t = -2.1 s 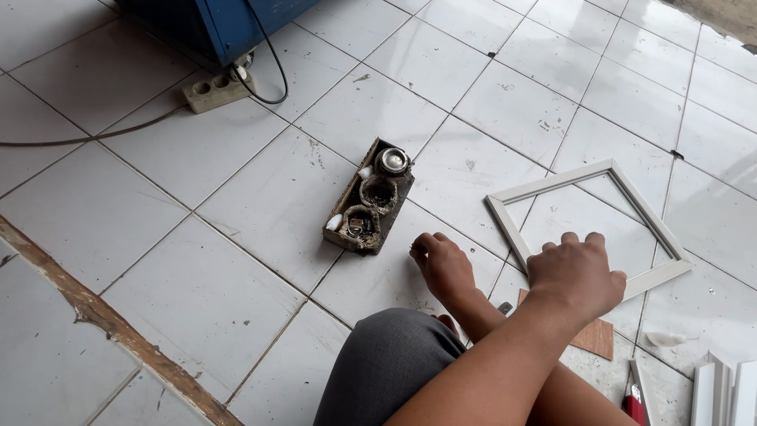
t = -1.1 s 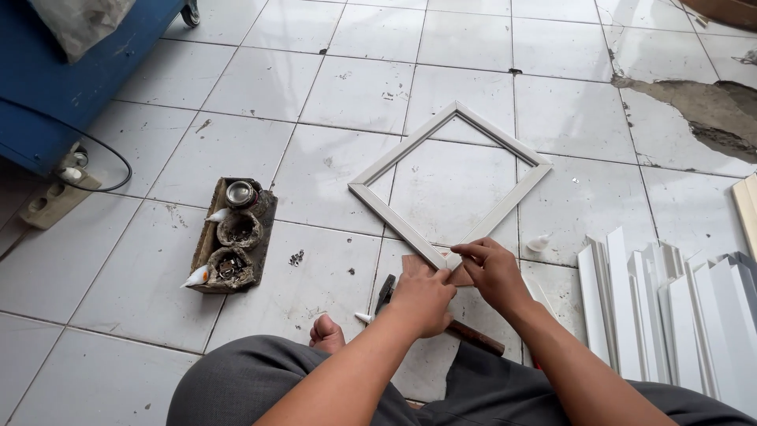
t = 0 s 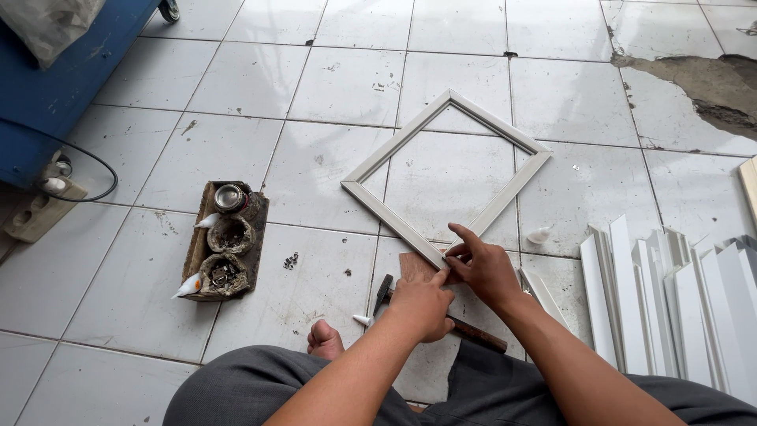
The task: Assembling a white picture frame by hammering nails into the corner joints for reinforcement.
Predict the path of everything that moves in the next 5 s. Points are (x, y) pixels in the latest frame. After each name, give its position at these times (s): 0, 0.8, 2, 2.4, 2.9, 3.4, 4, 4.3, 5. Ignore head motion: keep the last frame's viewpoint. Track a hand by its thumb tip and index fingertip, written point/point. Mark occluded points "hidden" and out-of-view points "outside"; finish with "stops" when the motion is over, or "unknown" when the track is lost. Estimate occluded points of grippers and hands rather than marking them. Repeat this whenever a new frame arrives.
small hammer with wooden handle: (450, 322) (434, 275) (461, 263) (472, 255) (463, 268) (463, 262) (460, 267) hidden hidden
left hand: (449, 323)/(446, 299) (396, 241)/(392, 225) (457, 346)/(440, 319) (459, 346)/(440, 319) (459, 347)/(439, 320) (460, 348)/(438, 316) (460, 346)/(440, 315) (470, 289)/(464, 292) (370, 168)/(377, 179)
right hand: (451, 262)/(450, 227) (442, 302)/(448, 308) (468, 296)/(453, 258) (474, 290)/(467, 247) (469, 303)/(459, 266) (467, 297)/(456, 256) (466, 300)/(454, 263) (435, 301)/(433, 281) (266, 279)/(273, 275)

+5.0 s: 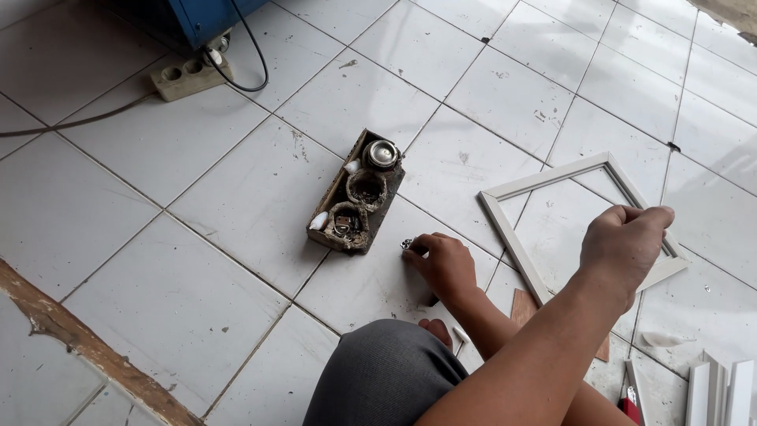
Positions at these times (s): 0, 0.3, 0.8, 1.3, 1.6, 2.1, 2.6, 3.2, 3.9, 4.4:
small hammer with wooden handle: hidden hidden (476, 327) (476, 327) (476, 327) (476, 327) (476, 327) (575, 328) (602, 337) (608, 328)
small metal nail: hidden hidden hidden hidden (603, 323) (600, 324) hidden hidden hidden (620, 345)
left hand: (663, 216)/(654, 228) (655, 213)/(645, 224) (625, 234)/(620, 235) (565, 342)/(563, 325) (561, 342)/(568, 313) (557, 340)/(566, 311) (566, 321)/(566, 297) (613, 286)/(609, 268) (555, 365)/(568, 337) (554, 366)/(561, 334)
right hand: (406, 253)/(411, 252) (396, 250)/(405, 251) (510, 306)/(511, 303) (617, 346)/(614, 338) (609, 331)/(603, 320) (603, 331)/(598, 322) (588, 328)/(586, 318) (599, 358)/(598, 353) (652, 387)/(650, 350) (651, 372)/(658, 334)

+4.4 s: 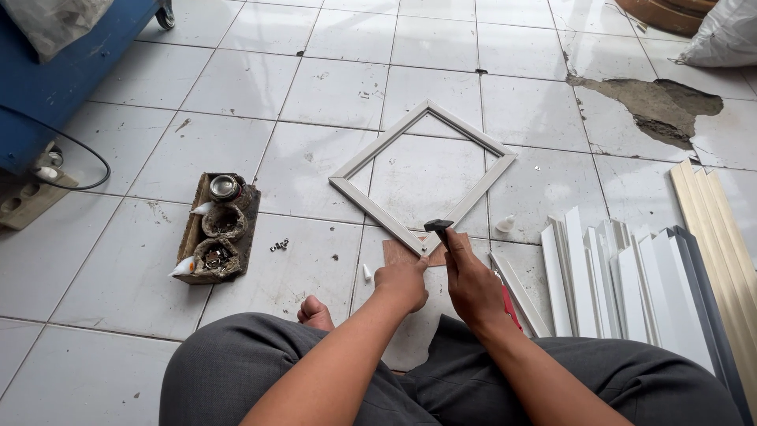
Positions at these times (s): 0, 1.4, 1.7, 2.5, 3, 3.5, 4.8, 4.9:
white picture frame: (422, 175) (422, 175) (422, 175) (420, 177) (484, 70) (436, 138) (457, 182) (462, 167)
small hammer with wooden handle: (446, 239) (439, 247) (437, 256) (404, 295) stops
left hand: (421, 289)/(423, 262) (411, 286)/(425, 261) (415, 287)/(425, 264) (330, 166)/(348, 166) (348, 179)/(370, 199) (382, 210)/(389, 217) (324, 164)/(330, 180) (310, 184)/(318, 207)
right hand: (449, 257)/(445, 227) (445, 262)/(438, 234) (444, 271)/(435, 246) (369, 230)/(378, 210) (464, 143)/(478, 109) (487, 258)/(481, 224) (567, 196)/(548, 201) (561, 194)/(546, 198)

